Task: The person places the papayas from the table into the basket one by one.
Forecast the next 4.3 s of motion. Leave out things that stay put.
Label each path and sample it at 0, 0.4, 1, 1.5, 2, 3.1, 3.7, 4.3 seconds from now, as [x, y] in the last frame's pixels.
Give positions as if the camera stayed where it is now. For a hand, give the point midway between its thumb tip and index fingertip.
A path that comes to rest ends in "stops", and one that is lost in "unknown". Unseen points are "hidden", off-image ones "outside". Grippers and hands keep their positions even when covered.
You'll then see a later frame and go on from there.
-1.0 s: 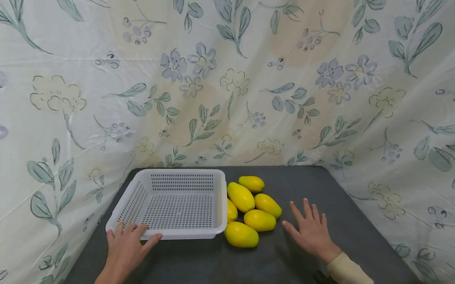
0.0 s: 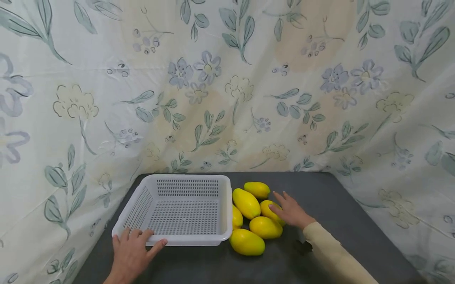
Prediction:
yellow papaya: [270, 211] [268, 208] [273, 204] [278, 195] [257, 187] [198, 222] [199, 227] [206, 228]
right hand: [273, 200] [267, 206] [273, 199] [278, 190] [257, 183] [194, 222] [200, 219] [251, 194]

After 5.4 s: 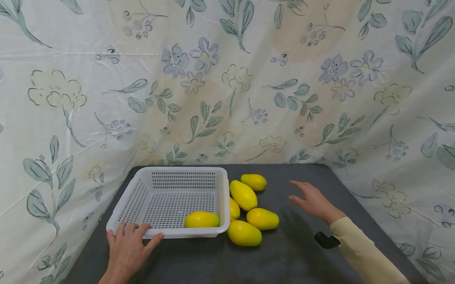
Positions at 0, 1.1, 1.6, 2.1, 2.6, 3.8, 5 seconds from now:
yellow papaya: [262, 219] [259, 217] [259, 218] [259, 217] [262, 197] [202, 193] [202, 194]
right hand: [291, 191] [258, 215] [258, 215] [258, 215] [262, 194] [201, 191] [198, 200]

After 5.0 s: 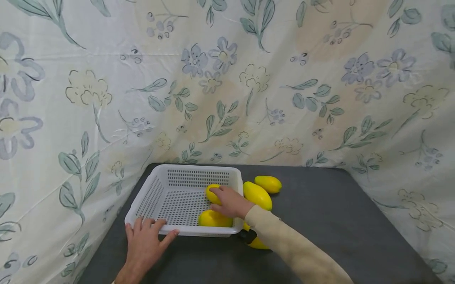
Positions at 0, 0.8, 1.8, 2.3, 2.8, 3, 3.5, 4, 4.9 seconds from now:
plump yellow papaya: [258, 241] [258, 241] [258, 241] [258, 236] [254, 238] [253, 238] [256, 239] [276, 209] [239, 189]
right hand: [211, 200] [294, 186] [288, 203] [258, 226] [253, 232] [252, 232] [255, 232] [277, 204] [239, 184]

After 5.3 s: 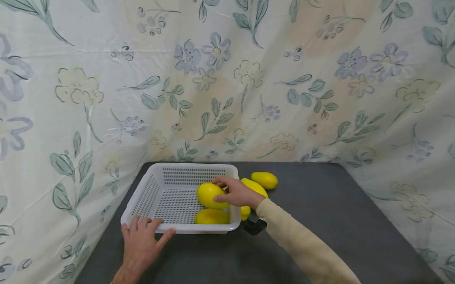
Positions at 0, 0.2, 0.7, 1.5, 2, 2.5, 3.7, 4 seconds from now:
plump yellow papaya: [213, 196] [212, 197] [211, 198] [200, 205] stops
right hand: [213, 192] [212, 194] [213, 195] [227, 187] [276, 180] [286, 183] [282, 185] [281, 185]

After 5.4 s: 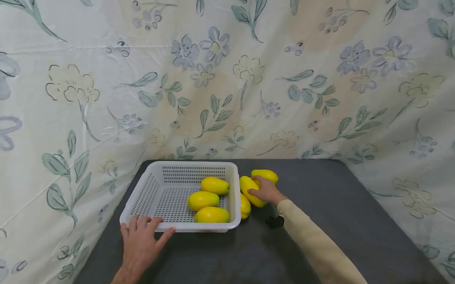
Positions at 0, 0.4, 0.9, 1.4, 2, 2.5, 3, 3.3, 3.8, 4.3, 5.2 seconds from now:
long yellow papaya: [253, 192] [254, 192] [259, 179] [230, 176] [201, 198] [199, 199] [210, 207] stops
right hand: [252, 185] [253, 185] [260, 171] [232, 166] [203, 191] [204, 190] [227, 175] [260, 171] [292, 187] [281, 192] [239, 201]

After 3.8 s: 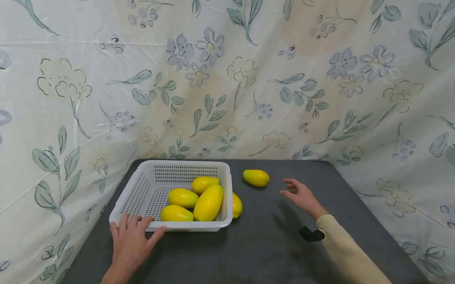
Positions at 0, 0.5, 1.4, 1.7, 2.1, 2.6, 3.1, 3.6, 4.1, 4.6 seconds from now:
yellow papaya: [236, 205] [236, 205] [236, 205] [236, 206] [236, 206] [244, 194] [242, 169] [200, 182] [184, 203] [185, 206]
right hand: [283, 187] [273, 191] [231, 200] [230, 200] [230, 200] [244, 190] [242, 166] [201, 182] [191, 197] [197, 195]

